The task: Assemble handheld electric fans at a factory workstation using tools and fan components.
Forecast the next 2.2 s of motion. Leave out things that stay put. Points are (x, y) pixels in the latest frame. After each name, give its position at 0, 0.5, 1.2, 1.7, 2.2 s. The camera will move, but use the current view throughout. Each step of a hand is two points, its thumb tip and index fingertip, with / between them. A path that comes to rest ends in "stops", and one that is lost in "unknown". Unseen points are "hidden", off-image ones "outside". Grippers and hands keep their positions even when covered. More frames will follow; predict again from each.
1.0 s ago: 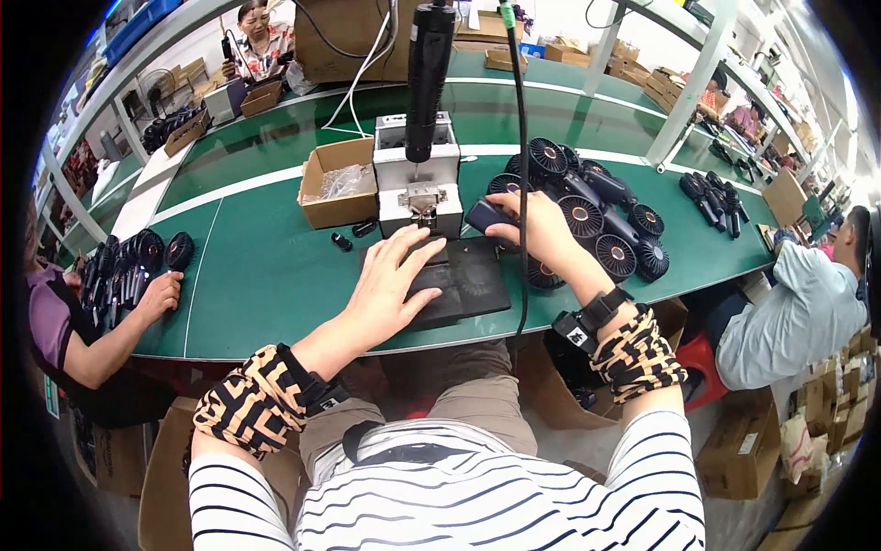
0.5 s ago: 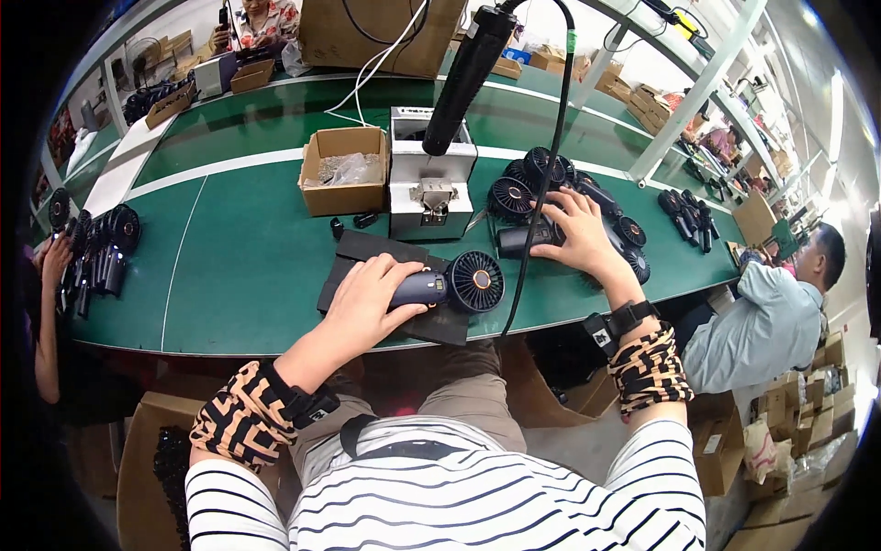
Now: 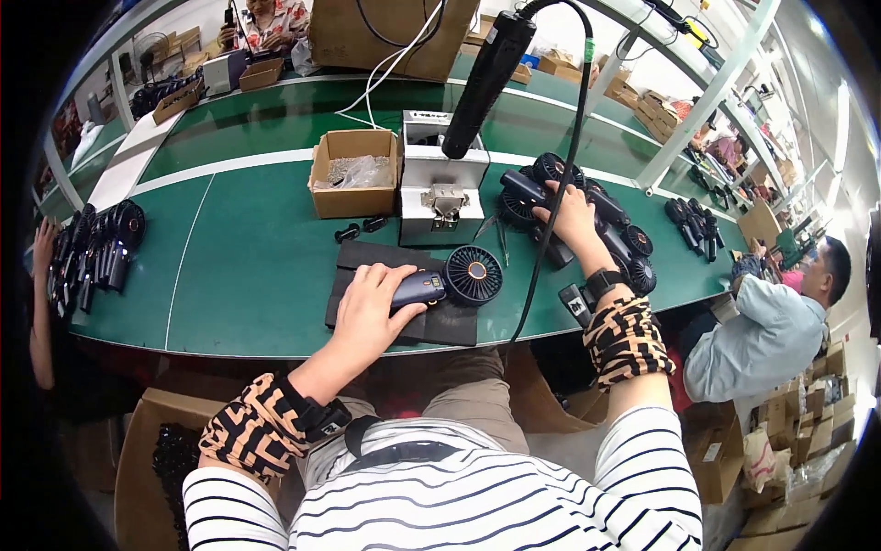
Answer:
black electric screwdriver: (486, 83) (493, 84) (509, 123) (484, 124) (487, 148)
right hand: (537, 216)/(551, 183) (479, 70)/(491, 51) (551, 102)/(504, 77) (534, 103)/(482, 69) (537, 128)/(479, 88)

